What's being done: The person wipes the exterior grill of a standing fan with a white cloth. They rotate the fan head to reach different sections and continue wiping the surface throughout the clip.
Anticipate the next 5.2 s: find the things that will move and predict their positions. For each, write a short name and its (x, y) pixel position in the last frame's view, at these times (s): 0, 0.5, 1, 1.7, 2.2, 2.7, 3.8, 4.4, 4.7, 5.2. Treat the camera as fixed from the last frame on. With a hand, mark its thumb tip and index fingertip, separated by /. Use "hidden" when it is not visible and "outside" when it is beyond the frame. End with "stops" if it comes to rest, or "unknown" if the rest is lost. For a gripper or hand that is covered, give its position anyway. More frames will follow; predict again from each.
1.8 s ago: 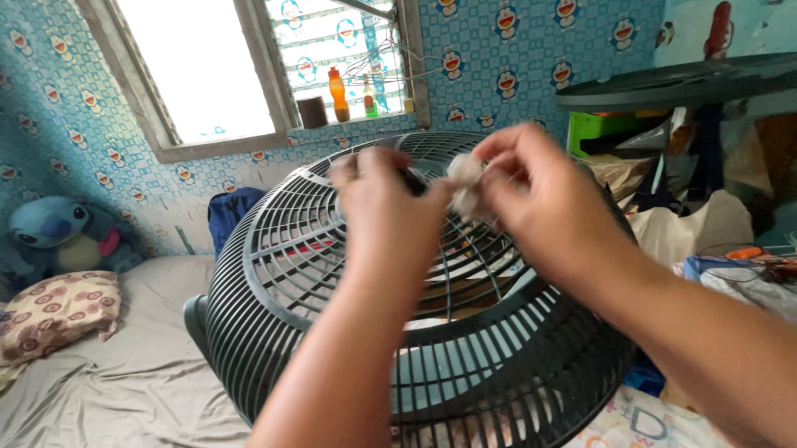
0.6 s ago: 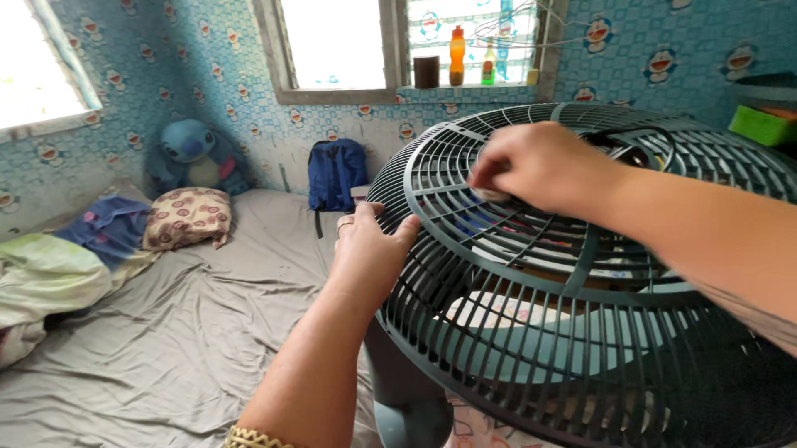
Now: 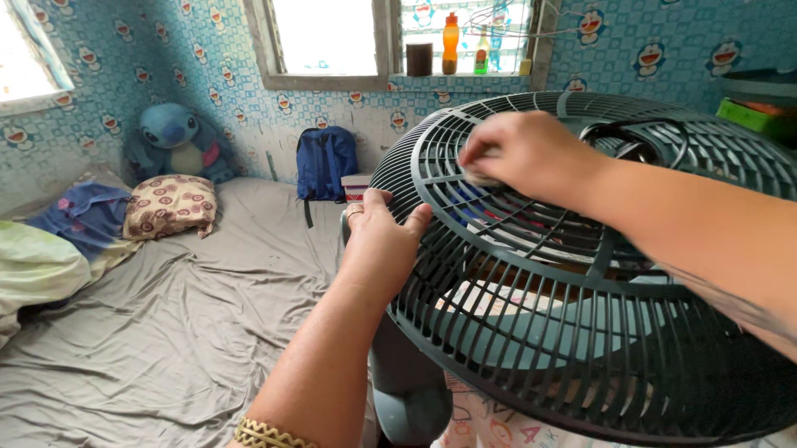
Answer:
crumpled dirty white wipe: (481, 178) (494, 198) (506, 231) (499, 247) (490, 229) (505, 230) (537, 205) (472, 175) (456, 137) (449, 123)
right hand: (472, 171)/(466, 160) (504, 187)/(486, 186) (537, 216)/(502, 227) (514, 239)/(490, 251) (523, 230)/(506, 243) (515, 224)/(493, 223) (530, 191)/(521, 189) (473, 174)/(462, 163) (449, 138)/(453, 125) (441, 126)/(449, 113)

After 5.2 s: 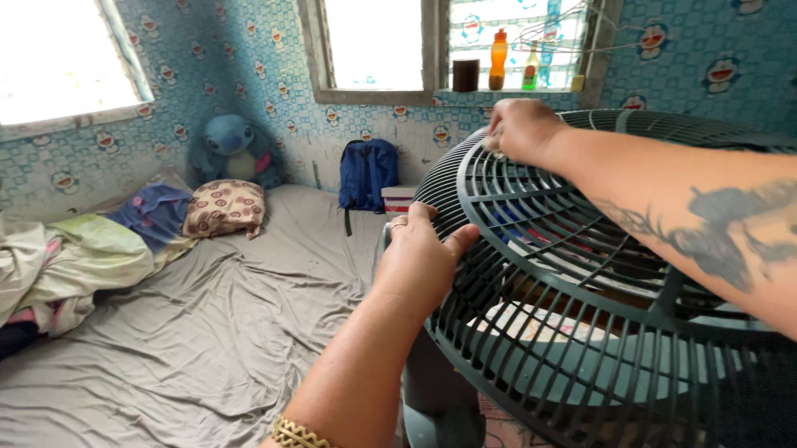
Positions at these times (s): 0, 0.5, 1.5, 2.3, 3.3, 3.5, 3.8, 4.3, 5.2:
dark green standing fan: (648, 280) (647, 283) (642, 277) (654, 289) (648, 289) (654, 290) (647, 297) (603, 271) (634, 231)
crumpled dirty white wipe: (493, 143) (493, 148) (468, 152) (528, 163) (525, 177) (558, 202) (780, 109) (760, 185) (626, 132)
left hand: (474, 228)/(426, 209) (474, 230)/(426, 211) (474, 229)/(427, 208) (470, 235)/(425, 215) (467, 233)/(422, 212) (468, 232)/(426, 209) (557, 177)/(514, 148) (705, 188)/(647, 145) (693, 179)/(633, 195)
right hand: (485, 146)/(494, 133) (488, 145)/(496, 135) (465, 157)/(468, 152) (526, 161)/(532, 156) (526, 179)/(529, 176) (569, 203)/(562, 200) outside/(782, 87) (767, 191)/(753, 184) (620, 135)/(613, 134)

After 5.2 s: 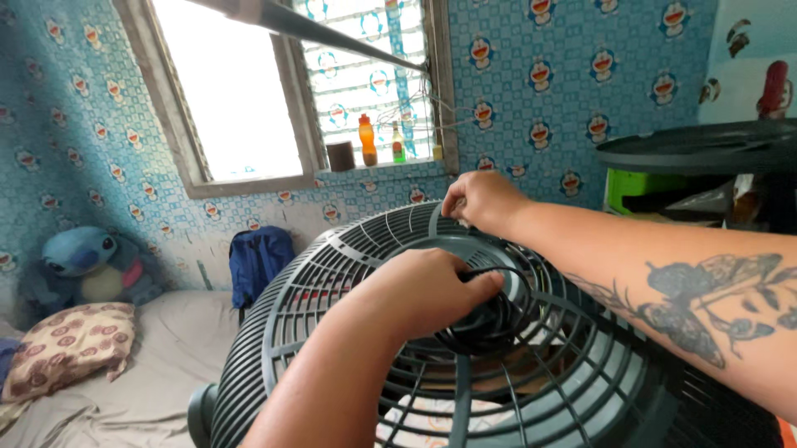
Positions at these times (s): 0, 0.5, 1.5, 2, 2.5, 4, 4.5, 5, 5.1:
crumpled dirty white wipe: (460, 212) (464, 211) (475, 211) (483, 191) (530, 195) (473, 201) (405, 208) (401, 222) (407, 219)
right hand: (455, 215)/(450, 214) (464, 220)/(455, 217) (473, 230)/(467, 220) (473, 199)/(473, 194) (533, 205)/(528, 195) (467, 205)/(470, 195) (395, 212)/(402, 210) (399, 225)/(400, 220) (404, 224)/(405, 216)

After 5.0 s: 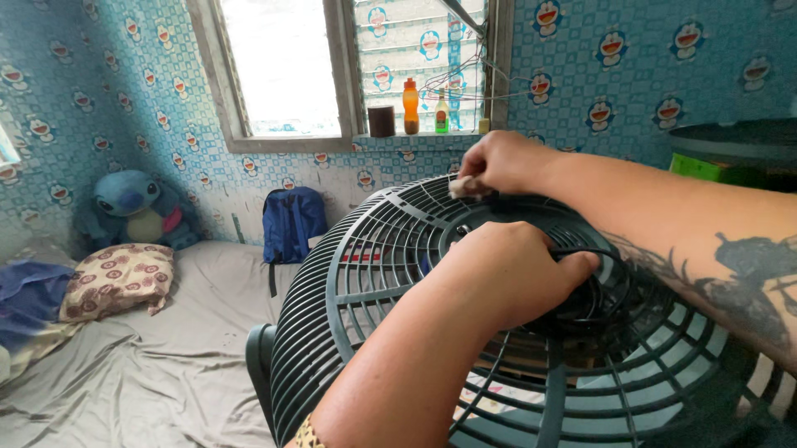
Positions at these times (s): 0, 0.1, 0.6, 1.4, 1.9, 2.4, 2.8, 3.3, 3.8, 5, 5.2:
dark green standing fan: (542, 321) (542, 320) (543, 324) (540, 317) (547, 321) (549, 321) (555, 323) (551, 320) (545, 320) (567, 348) (565, 337)
crumpled dirty white wipe: (464, 187) (471, 185) (491, 183) (411, 197) (433, 178) (478, 167) (430, 185) (416, 183) (504, 174) outside outside
left hand: (594, 263)/(531, 284) (593, 263)/(531, 284) (594, 266)/(533, 282) (587, 270)/(540, 286) (596, 271)/(552, 287) (546, 227)/(503, 178) (459, 245)/(422, 181) (466, 246)/(416, 186) (454, 250)/(405, 203) (758, 295)/(677, 221) (766, 307)/(676, 240)
right hand: (463, 189)/(463, 185) (468, 189)/(468, 182) (488, 187)/(495, 181) (418, 196)/(420, 186) (431, 181)/(435, 175) (490, 165)/(483, 163) (437, 184)/(436, 180) (419, 183)/(419, 177) (505, 175)/(508, 168) outside outside

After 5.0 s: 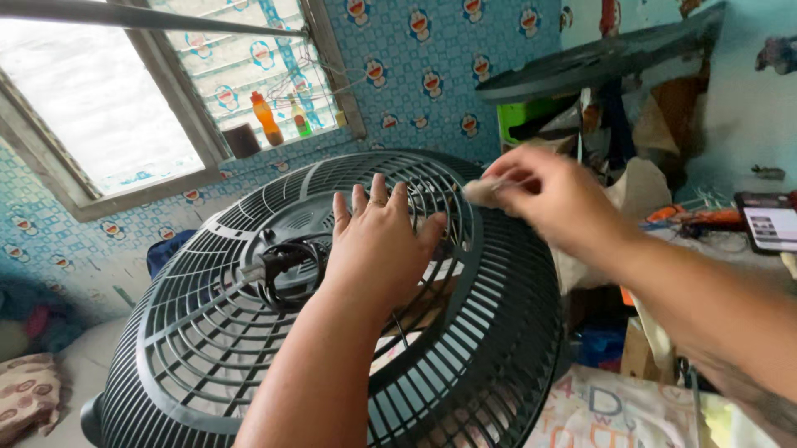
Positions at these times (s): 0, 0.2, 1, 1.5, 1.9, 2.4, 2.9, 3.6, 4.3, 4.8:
dark green standing fan: (336, 305) (335, 298) (321, 306) (331, 306) (315, 357) stops
crumpled dirty white wipe: (486, 190) (512, 206) (488, 211) (498, 216) (618, 248) outside outside outside hidden hidden
clean white wipe: hidden hidden hidden hidden hidden hidden hidden hidden outside (753, 331)
left hand: (440, 219)/(397, 183) (447, 225)/(404, 196) (459, 246)/(415, 200) (467, 245)/(420, 204) (480, 223)/(458, 192) outside/(769, 293) outside outside outside (745, 318)/(628, 245)
right hand: (500, 190)/(496, 176) (520, 206)/(511, 202) (496, 212)/(502, 209) (508, 219)/(509, 214) (642, 250)/(612, 239) outside/(779, 289) outside outside outside (769, 284)/(718, 286)

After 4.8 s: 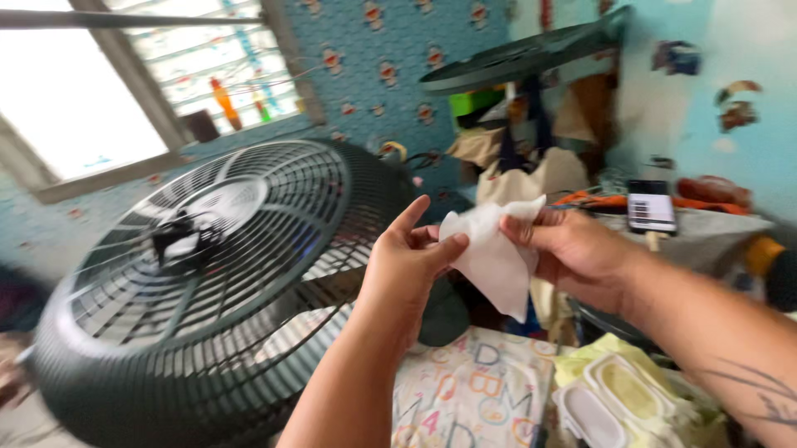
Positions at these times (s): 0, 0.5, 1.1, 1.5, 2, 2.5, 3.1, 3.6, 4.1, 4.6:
clean white wipe: (496, 253) (393, 255) (277, 291) (285, 274) (309, 277) (329, 263) (330, 269) (336, 265) (324, 233) (335, 248)
left hand: (465, 238)/(429, 198) (336, 232)/(335, 229) (260, 221)/(279, 214) (249, 262)/(259, 237) (247, 241)/(252, 243) (259, 213)/(259, 216) (297, 247)/(296, 237) (273, 241)/(284, 237) (274, 233)/(305, 254) (264, 205)/(262, 205)
right hand: (510, 221)/(491, 226) (422, 216)/(402, 218) (272, 189)/(266, 209) (301, 194)/(302, 210) (336, 219)/(340, 215) (331, 193)/(333, 200) (302, 208)/(316, 203) (345, 208)/(338, 220) (328, 174)/(314, 165) (377, 219)/(382, 214)

